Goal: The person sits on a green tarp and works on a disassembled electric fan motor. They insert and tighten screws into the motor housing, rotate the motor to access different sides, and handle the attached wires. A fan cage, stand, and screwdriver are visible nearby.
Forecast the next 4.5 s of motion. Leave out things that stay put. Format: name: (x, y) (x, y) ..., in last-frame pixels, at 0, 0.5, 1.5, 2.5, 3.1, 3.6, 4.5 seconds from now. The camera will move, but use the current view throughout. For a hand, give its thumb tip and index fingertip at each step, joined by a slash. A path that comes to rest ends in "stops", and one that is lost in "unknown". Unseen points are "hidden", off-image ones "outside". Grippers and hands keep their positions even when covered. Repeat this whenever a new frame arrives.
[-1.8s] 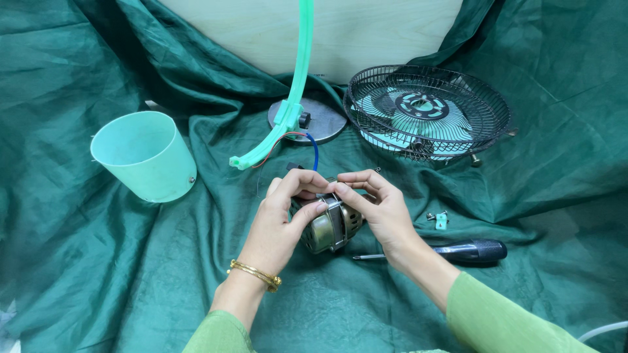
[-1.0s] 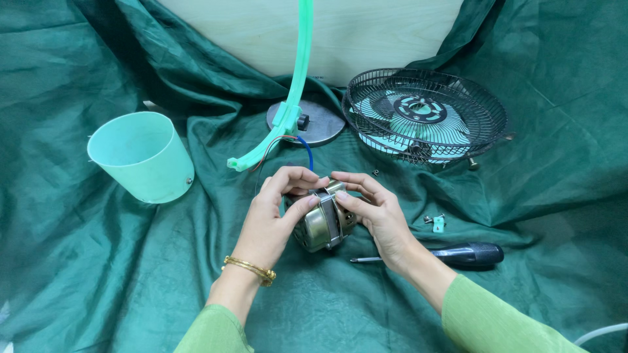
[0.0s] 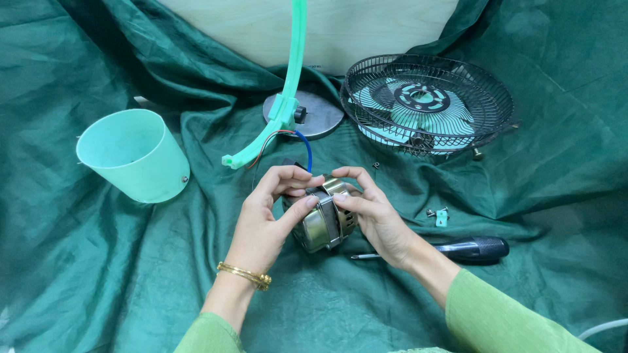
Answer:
metal fan motor with wires: (325, 219) (326, 221) (324, 220) (327, 221) (325, 220) (322, 223) (327, 232)
left hand: (316, 200)/(308, 178) (320, 205)/(312, 180) (319, 205)/(312, 179) (316, 213)/(334, 187) (314, 209)/(327, 184) (316, 210)/(295, 157) (327, 232)/(320, 192)
right hand: (342, 196)/(334, 175) (333, 178)/(335, 180) (336, 182)/(336, 178) (346, 197)/(338, 176) (342, 192)/(336, 174) (331, 178)/(336, 177) (338, 192)/(344, 189)

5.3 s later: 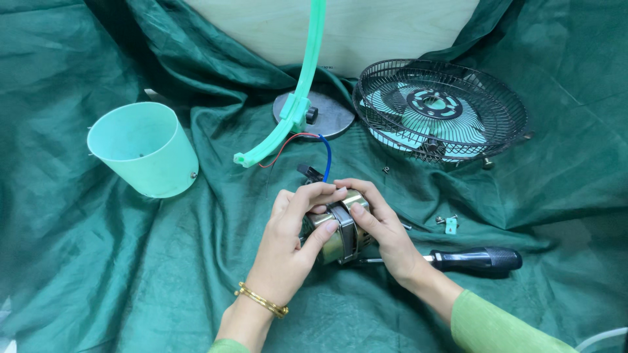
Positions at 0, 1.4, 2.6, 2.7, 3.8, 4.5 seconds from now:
metal fan motor with wires: (339, 229) (336, 229) (338, 229) (338, 230) (333, 211) (337, 212)
left hand: (334, 226)/(331, 189) (329, 221)/(331, 188) (332, 222)/(332, 189) (333, 223)/(333, 191) (353, 215)/(326, 208) (355, 215)/(331, 214)
right hand: (354, 204)/(338, 185) (346, 190)/(338, 187) (350, 193)/(339, 188) (349, 191)/(340, 189) (360, 173)/(343, 179) (359, 202)/(336, 169)

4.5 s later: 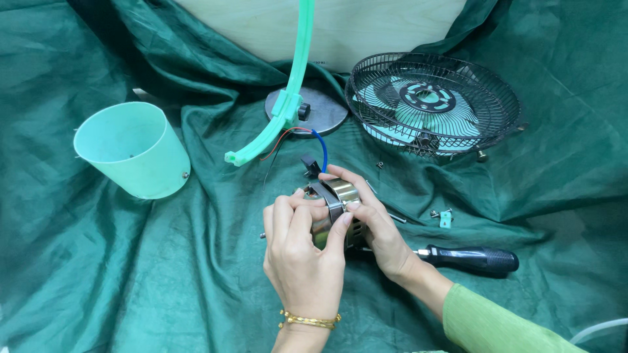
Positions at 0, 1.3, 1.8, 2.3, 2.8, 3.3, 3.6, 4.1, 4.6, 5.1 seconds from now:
left hand: (349, 217)/(325, 217) (347, 209)/(321, 207) (345, 207)/(319, 204) (339, 209)/(316, 205) (342, 209)/(317, 207) (344, 223)/(317, 205) (346, 222)/(319, 208) (346, 219)/(317, 205) (344, 215)/(316, 201) (344, 221)/(317, 205)
right hand: (353, 204)/(329, 170) (343, 180)/(332, 174) (350, 193)/(333, 172) (342, 188)/(331, 177) (351, 192)/(332, 174) (342, 198)/(326, 177) (340, 185)/(326, 184) (353, 195)/(330, 176) (344, 191)/(330, 180) (345, 192)/(330, 183)

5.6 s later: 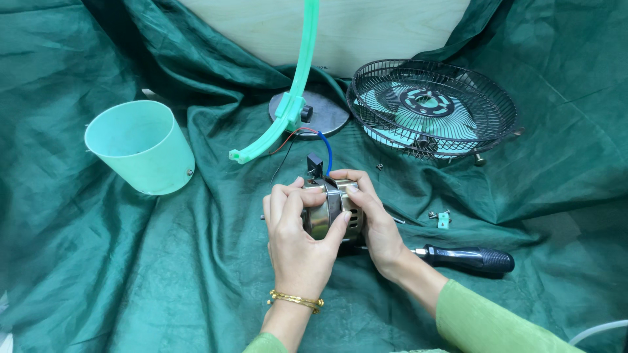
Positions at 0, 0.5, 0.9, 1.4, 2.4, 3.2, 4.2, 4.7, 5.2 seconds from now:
metal fan motor with wires: (331, 212) (332, 212) (332, 213) (331, 217) (334, 221) (328, 221) (333, 230) (336, 229) (339, 234)
left hand: (347, 218)/(320, 204) (347, 214)/(322, 201) (351, 221)/(323, 205) (329, 198)/(337, 173) (328, 208)/(330, 199) (322, 197)/(320, 191) (357, 263)/(317, 198) (346, 272)/(327, 198) (341, 282)/(331, 193)
right hand: (353, 189)/(334, 177) (349, 191)/(337, 180) (352, 189)/(336, 182) (348, 190)/(326, 180) (356, 197)/(330, 180) (337, 178)/(325, 183) (349, 195)/(336, 193) (348, 197)/(333, 191) (343, 177)/(331, 173)

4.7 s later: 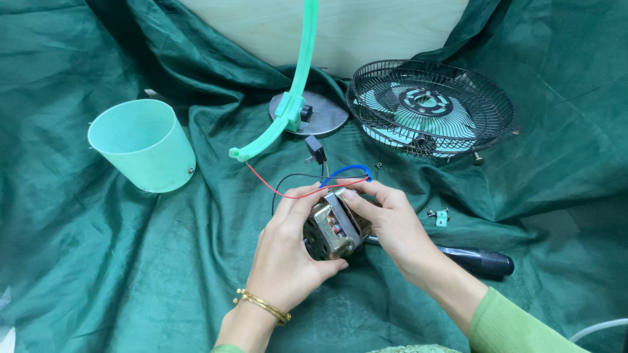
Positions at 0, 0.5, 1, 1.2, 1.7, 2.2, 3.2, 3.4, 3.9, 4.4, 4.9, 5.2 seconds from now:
metal fan motor with wires: (334, 226) (337, 230) (323, 217) (309, 221) (303, 233) (300, 227) (332, 211) (339, 210) (335, 210) (329, 211) stops
long metal bolt: hidden hidden hidden hidden (370, 192) hidden hidden hidden hidden (375, 175) (332, 166) (326, 174)
left hand: (343, 268)/(324, 194) (339, 278)/(328, 190) (319, 259)/(316, 189) (303, 269)/(299, 195) (302, 283)/(288, 210) (299, 275)/(283, 206) (354, 234)/(320, 180) (358, 234)/(330, 184) (355, 237)/(324, 183) (349, 238)/(316, 183) (350, 233)/(314, 184) (350, 232)/(317, 185)
right hand: (346, 194)/(332, 188) (341, 174)/(329, 171) (345, 180)/(336, 170) (327, 224)/(319, 185) (305, 250)/(305, 195) (347, 197)/(331, 183) (362, 189)/(375, 183) (365, 189)/(373, 185) (372, 194)/(375, 186) (377, 180)/(378, 173) (338, 164)/(332, 154) (337, 174)/(328, 166)

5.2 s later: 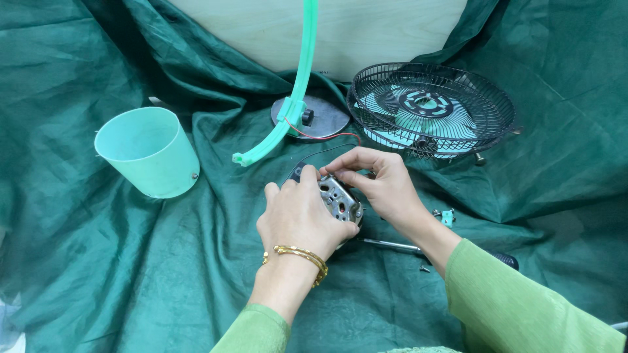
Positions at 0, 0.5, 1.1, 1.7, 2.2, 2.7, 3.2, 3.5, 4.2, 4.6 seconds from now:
metal fan motor with wires: (331, 208) (329, 209) (327, 209) (326, 211) (321, 217) (299, 227) (304, 216) stops
small metal nut: (383, 217) (383, 217) (383, 217) (383, 217) (383, 217) (383, 217) (383, 217) (370, 209) (340, 192) (322, 182)
left hand: (350, 231)/(317, 187) (350, 237)/(319, 177) (347, 236)/(315, 186) (349, 236)/(308, 174) (332, 248)/(305, 189) (297, 266)/(284, 193) (329, 241)/(281, 188) (335, 238)/(287, 188) (330, 245)/(291, 196) (328, 240)/(285, 194)
right hand: (337, 175)/(328, 168) (335, 177)/(323, 170) (348, 186)/(320, 173) (353, 188)/(326, 180) (346, 189)/(331, 186) (342, 209)/(331, 203) (400, 196)/(393, 186) (381, 224)/(380, 206) (382, 216)/(381, 209) (324, 184)/(332, 179)

